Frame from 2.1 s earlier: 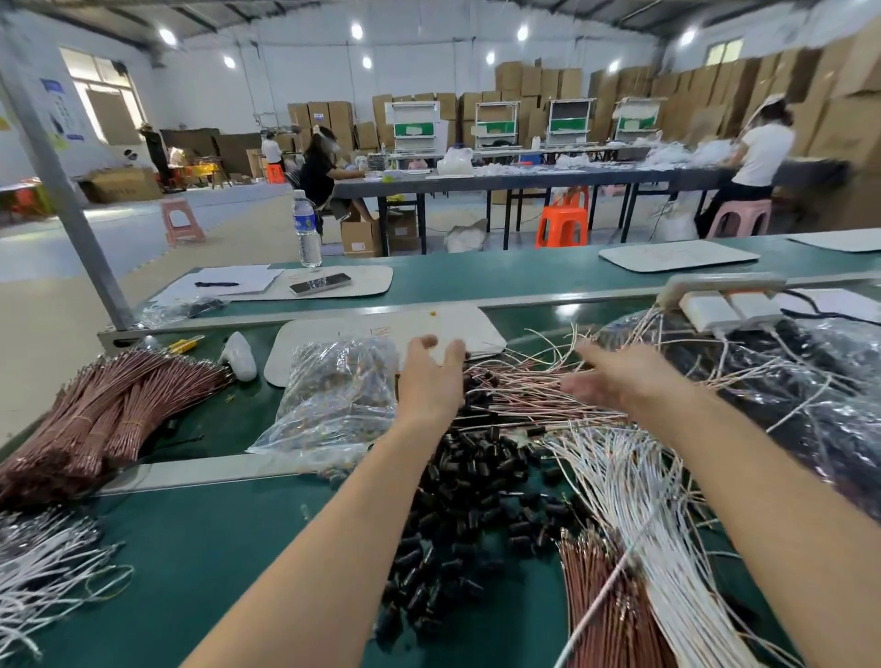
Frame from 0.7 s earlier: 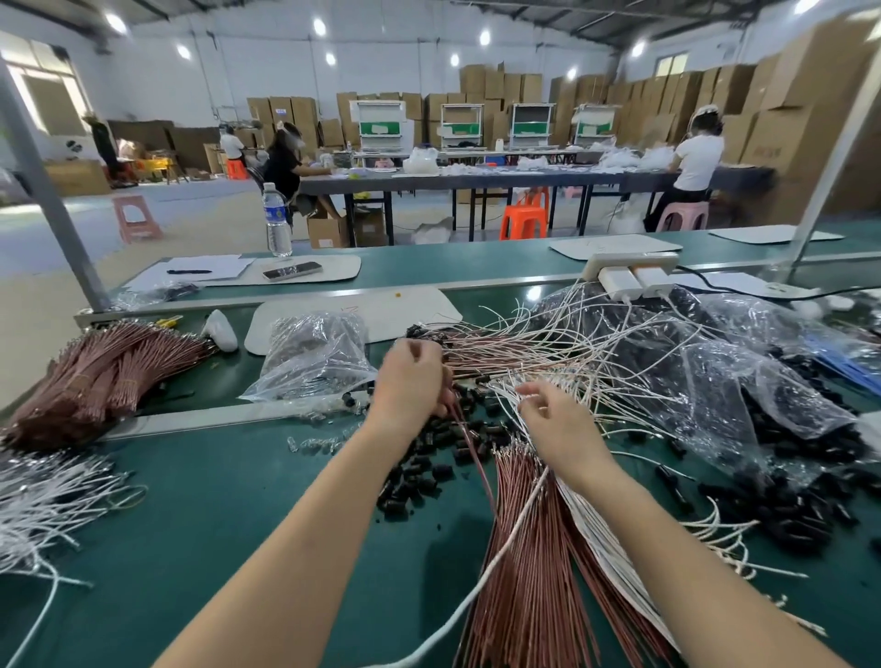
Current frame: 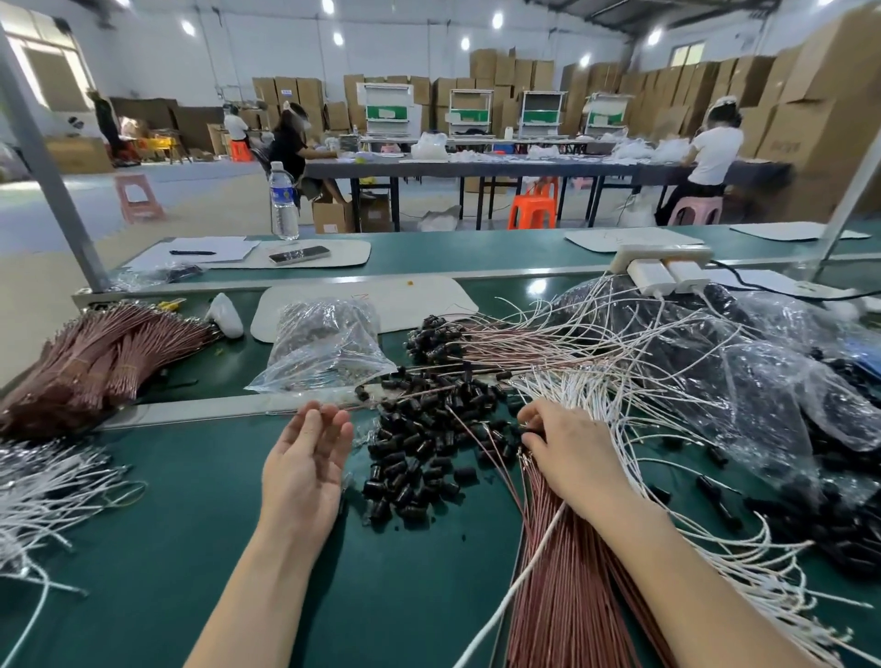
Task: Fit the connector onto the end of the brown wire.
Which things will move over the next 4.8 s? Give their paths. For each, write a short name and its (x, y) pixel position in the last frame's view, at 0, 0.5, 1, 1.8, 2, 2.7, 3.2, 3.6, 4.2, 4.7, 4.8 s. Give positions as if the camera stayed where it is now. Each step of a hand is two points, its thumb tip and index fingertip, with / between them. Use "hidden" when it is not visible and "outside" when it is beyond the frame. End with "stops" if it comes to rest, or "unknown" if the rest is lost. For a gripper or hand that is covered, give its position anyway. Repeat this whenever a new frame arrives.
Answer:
brown wire: (399, 395) (370, 416) (368, 419) (376, 426) (377, 418) (378, 422) (382, 407) (405, 393) (489, 404) (601, 378) (629, 383)
black connector: (527, 431) (463, 411) (466, 415) (461, 417) (461, 416) (467, 406) (465, 404) (478, 396) (473, 406) (537, 387) (568, 389)
left hand: (319, 413)/(322, 404) (322, 415)/(326, 406) (322, 415)/(325, 406) (330, 415)/(337, 405) (327, 414)/(333, 404) (330, 407)/(339, 410) (340, 404)/(345, 406) (370, 397)/(378, 391) (409, 422)/(408, 414) (462, 431)/(460, 424) (488, 409)/(489, 408)
right hand: (525, 426)/(518, 410) (466, 419)/(467, 378) (470, 422)/(470, 383) (463, 424)/(466, 386) (462, 423)/(467, 383) (465, 416)/(475, 373) (467, 416)/(479, 367) (485, 408)/(485, 370) (474, 418)/(474, 382) (533, 399)/(537, 366) (562, 395)/(573, 365)

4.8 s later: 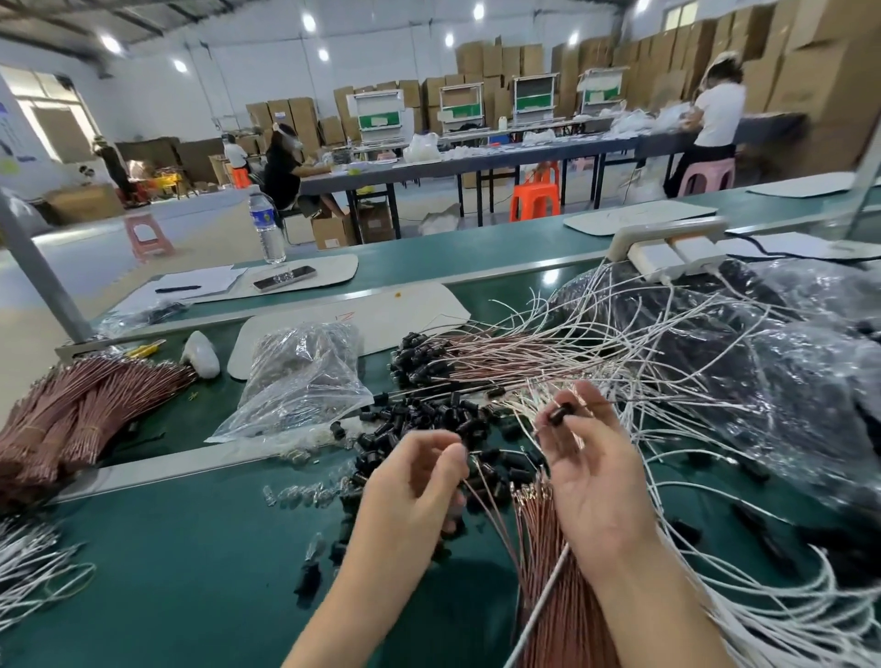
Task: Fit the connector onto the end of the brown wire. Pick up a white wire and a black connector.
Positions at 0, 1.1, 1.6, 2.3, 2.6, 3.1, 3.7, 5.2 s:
brown wire: (633, 401) (610, 393) (586, 407) (563, 413) (555, 428) (560, 424) (555, 423) (491, 445)
black connector: (560, 413) (525, 422) (513, 427) (492, 435) (479, 439) (482, 441) (483, 441) (426, 482)
white wire: hidden (188, 406) (253, 483) (284, 514) (270, 522) (270, 524) (277, 526) (281, 532)
left hand: (462, 452)/(466, 449) (107, 433)/(126, 421) (363, 443)/(368, 426) (392, 479)/(391, 479) (400, 490)/(400, 488) (404, 493)/(405, 491) (403, 494)/(404, 494) (413, 495)/(410, 492)
right hand: (554, 421)/(564, 384) (523, 428)/(527, 393) (513, 432)/(505, 409) (500, 438)/(491, 405) (486, 444)/(479, 413) (489, 443)/(482, 412) (488, 445)/(483, 412) (439, 484)/(433, 440)

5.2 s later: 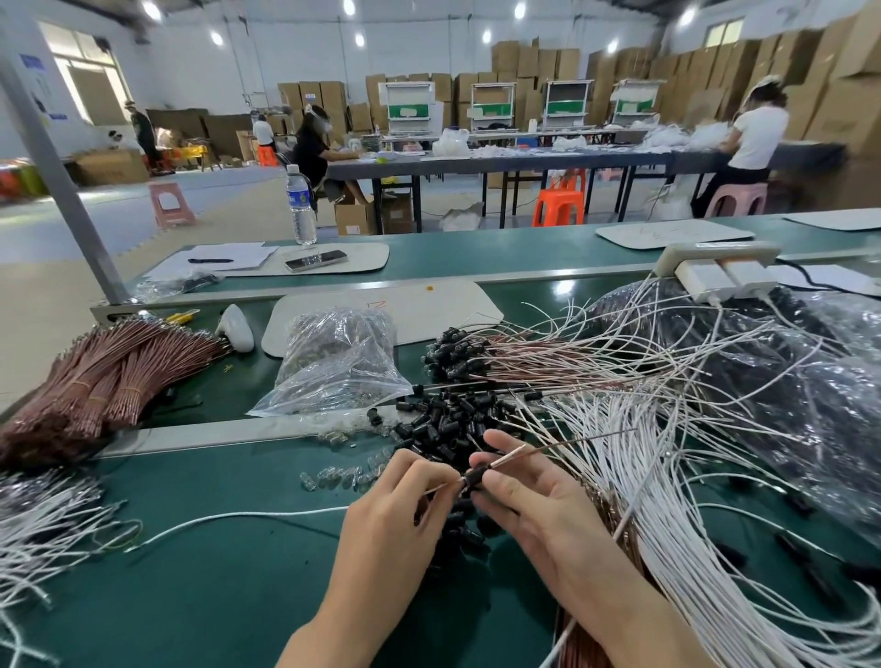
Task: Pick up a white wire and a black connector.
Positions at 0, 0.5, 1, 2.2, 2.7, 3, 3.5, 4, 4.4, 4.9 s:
brown wire: (544, 446) (560, 461) (559, 464) (473, 376) (565, 451) (574, 448) (562, 453) (565, 454) (571, 459) (568, 449)
black connector: (475, 477) (483, 471) (462, 477) (383, 413) (490, 464) (514, 453) (493, 469) (492, 470) (482, 475) (480, 476)
white wire: (333, 510) (329, 506) (338, 505) (486, 399) (565, 457) (581, 460) (569, 461) (568, 459) (558, 442) (550, 438)
left hand: (462, 488)/(459, 484) (453, 491)/(456, 478) (456, 486)/(459, 476) (375, 420)/(385, 419) (476, 496)/(477, 468) (463, 485)/(473, 479) (453, 479)/(461, 474) (452, 481)/(460, 485) (459, 488)/(463, 480) (458, 487)/(462, 486)
right hand: (490, 479)/(482, 435) (499, 461)/(476, 451) (512, 448)/(494, 435) (532, 438)/(506, 422) (505, 451)/(483, 441) (531, 441)/(507, 435) (504, 457)/(486, 444) (502, 457)/(487, 443) (495, 459)/(475, 446) (493, 462)/(488, 469)

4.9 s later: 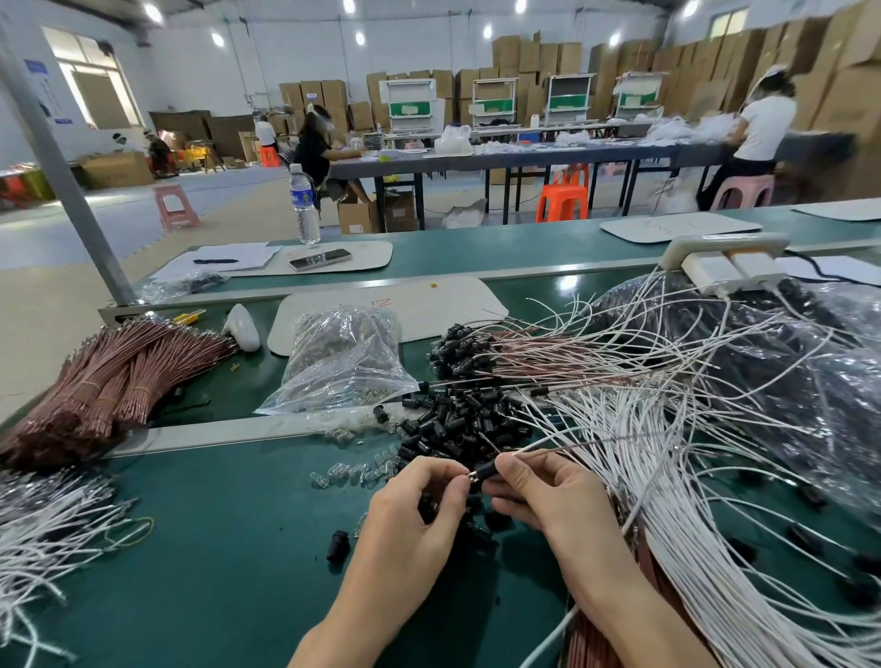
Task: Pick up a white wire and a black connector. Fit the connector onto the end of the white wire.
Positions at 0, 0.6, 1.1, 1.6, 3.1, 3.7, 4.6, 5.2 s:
brown wire: (575, 443) (568, 429) (575, 440) (591, 441) (593, 465) (589, 471) stops
black connector: (487, 471) (489, 476) (507, 464) (513, 465) (533, 463) stops
white wire: (557, 432) (558, 432) (563, 441) (570, 448) (584, 469) (584, 474) stops
small clear plastic insert: hidden hidden hidden hidden hidden (464, 469) (482, 475) (484, 476)
left hand: (465, 482)/(470, 481) (470, 488)/(476, 491) (466, 483)/(474, 488) (473, 483)/(481, 488) (374, 473)/(376, 461) (463, 473)/(469, 465) (470, 476)/(480, 468) (473, 479)/(480, 464)
right hand: (501, 457)/(495, 464) (500, 456)/(492, 458) (486, 470)/(486, 450) (485, 476)/(490, 452) (497, 460)/(485, 458) (500, 458)/(481, 466) (497, 462)/(479, 466) (495, 465)/(476, 466)

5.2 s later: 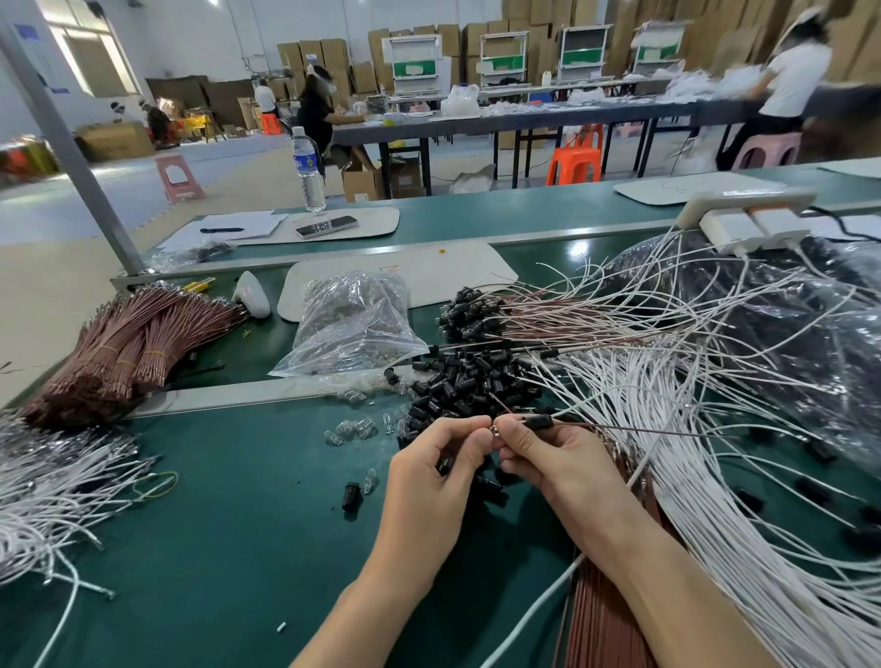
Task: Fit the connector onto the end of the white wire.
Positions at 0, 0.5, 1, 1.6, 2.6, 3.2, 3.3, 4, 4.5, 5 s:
brown wire: (599, 426) (594, 420) (591, 418) (584, 411) (583, 418) (588, 414) (585, 414) (579, 415) (575, 414) (491, 333)
black connector: (538, 423) (535, 426) (530, 419) (497, 423) (491, 431) (477, 439) (473, 440) (456, 437) (455, 435) (344, 364)
white wire: (596, 431) (587, 427) (577, 403) (566, 382) (564, 393) (567, 406) (567, 407) (569, 411) (565, 410) (491, 338)
left hand: (483, 434)/(490, 420) (488, 441)/(488, 424) (485, 444)/(486, 430) (481, 436)/(483, 423) (476, 444)/(481, 425) (498, 437)/(497, 443) (489, 437)/(490, 452) (474, 426)/(456, 459) (474, 425)/(459, 465) (363, 358)/(379, 351)
right hand: (506, 420)/(486, 422) (503, 427)/(487, 436) (506, 417)/(481, 418) (512, 408)/(487, 418) (502, 414)/(482, 434) (497, 424)/(484, 427) (496, 425)/(483, 430) (503, 418)/(481, 424) (502, 413)/(477, 424) (612, 317)/(584, 313)

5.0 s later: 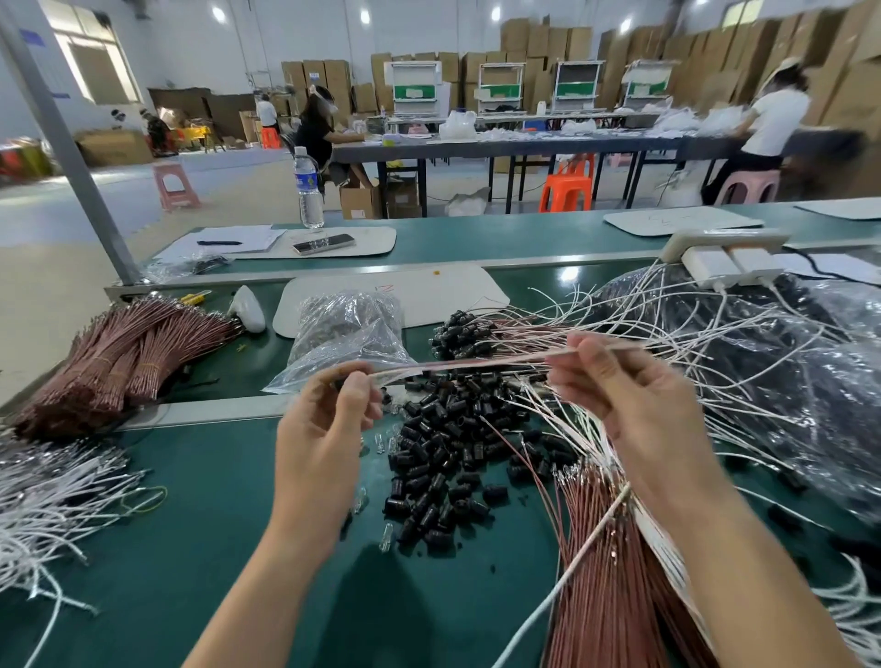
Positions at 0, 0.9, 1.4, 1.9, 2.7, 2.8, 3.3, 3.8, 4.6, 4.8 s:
brown wire: hidden hidden hidden (400, 396) (363, 435) (362, 435) (368, 436) (393, 439) (487, 442) (476, 441)
black connector: hidden hidden hidden (528, 450) (491, 438) (485, 443) (493, 442) (484, 445) (471, 450) (476, 443)
left hand: (358, 380)/(374, 374) (534, 467)/(502, 506) (544, 446)/(539, 478) (339, 404)/(350, 405) (370, 433)/(382, 437) (372, 433)/(386, 436) (383, 434)/(398, 436) (388, 433)/(400, 443) (441, 447)/(446, 443) (433, 447)/(440, 441)
right hand: (594, 351)/(569, 346) (592, 357)/(586, 334) (586, 392)/(574, 373) (524, 449)/(529, 435) (499, 447)/(481, 425) (493, 453)/(475, 430) (494, 453)/(483, 427) (479, 461)/(479, 429) (491, 446)/(480, 430) (495, 445)/(482, 425)

